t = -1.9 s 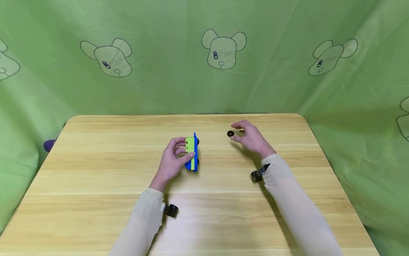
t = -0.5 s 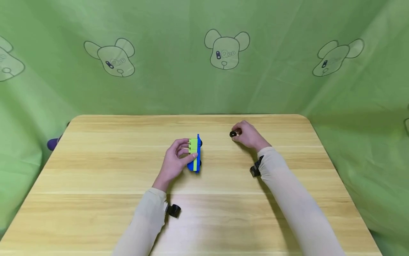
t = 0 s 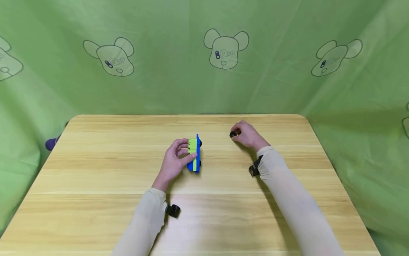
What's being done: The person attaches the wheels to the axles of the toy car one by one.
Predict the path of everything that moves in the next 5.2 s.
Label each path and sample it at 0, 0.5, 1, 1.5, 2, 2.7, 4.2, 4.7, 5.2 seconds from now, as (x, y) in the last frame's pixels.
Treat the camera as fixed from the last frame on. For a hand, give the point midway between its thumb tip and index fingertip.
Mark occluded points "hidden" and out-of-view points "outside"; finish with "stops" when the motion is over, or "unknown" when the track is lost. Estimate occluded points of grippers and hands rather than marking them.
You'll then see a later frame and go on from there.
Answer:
small black toy wheel: (233, 134) (236, 134) (236, 133) (230, 137) (224, 140) (212, 145) (201, 146) (199, 147) (198, 148)
right hand: (241, 135) (244, 135) (245, 134) (239, 137) (232, 140) (221, 145) (210, 147) (209, 148) (210, 145)

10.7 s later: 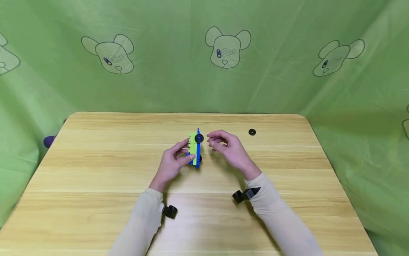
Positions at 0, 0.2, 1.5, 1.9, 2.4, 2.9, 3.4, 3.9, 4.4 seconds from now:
small black toy wheel: (252, 132) (252, 132) (252, 132) (252, 132) (252, 131) (256, 131) (255, 134) (247, 139) (239, 142)
right hand: (219, 139) (223, 138) (263, 129) (261, 130) (261, 132) (264, 132) (264, 134) (256, 139) (248, 143)

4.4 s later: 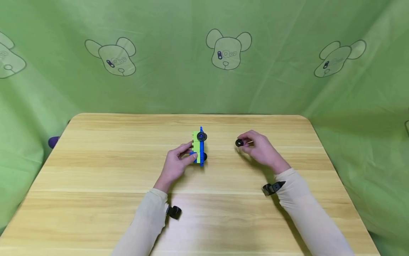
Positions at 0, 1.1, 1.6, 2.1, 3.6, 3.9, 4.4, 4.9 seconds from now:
small black toy wheel: (240, 143) (223, 151) (215, 155) (208, 157) (202, 156) stops
right hand: (249, 144) (233, 151) (225, 155) (217, 159) (211, 157) (211, 158) (214, 153) (214, 152)

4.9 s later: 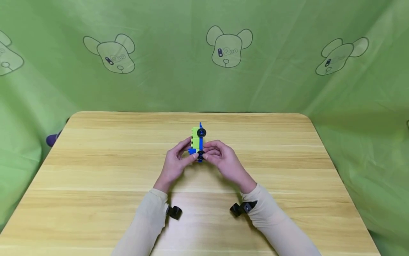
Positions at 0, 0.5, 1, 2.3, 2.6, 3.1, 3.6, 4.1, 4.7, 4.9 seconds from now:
small black toy wheel: (201, 132) (201, 132) (200, 132) (206, 135) (207, 139) (213, 150) (211, 155) (213, 154) (207, 147) (207, 144)
small black toy wheel: (201, 155) (200, 155) (200, 154) (198, 156) (196, 158) (194, 163) (191, 159) (192, 154) (188, 147) (188, 144)
left hand: (205, 146) (205, 145) (204, 145) (203, 145) (202, 146) (203, 149) (203, 148) (199, 146) (194, 138) (195, 135)
right hand: (214, 151) (213, 151) (213, 151) (214, 151) (218, 149) (227, 139) (227, 145) (228, 143) (224, 140) (223, 137)

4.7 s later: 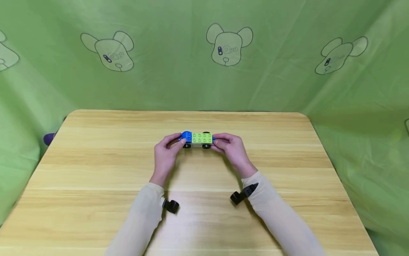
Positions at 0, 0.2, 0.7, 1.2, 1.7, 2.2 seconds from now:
small black toy wheel: (206, 146) (206, 143) (207, 139) stops
small black toy wheel: (187, 146) (187, 143) (190, 138) stops
left hand: (194, 137) (194, 134) (197, 129) stops

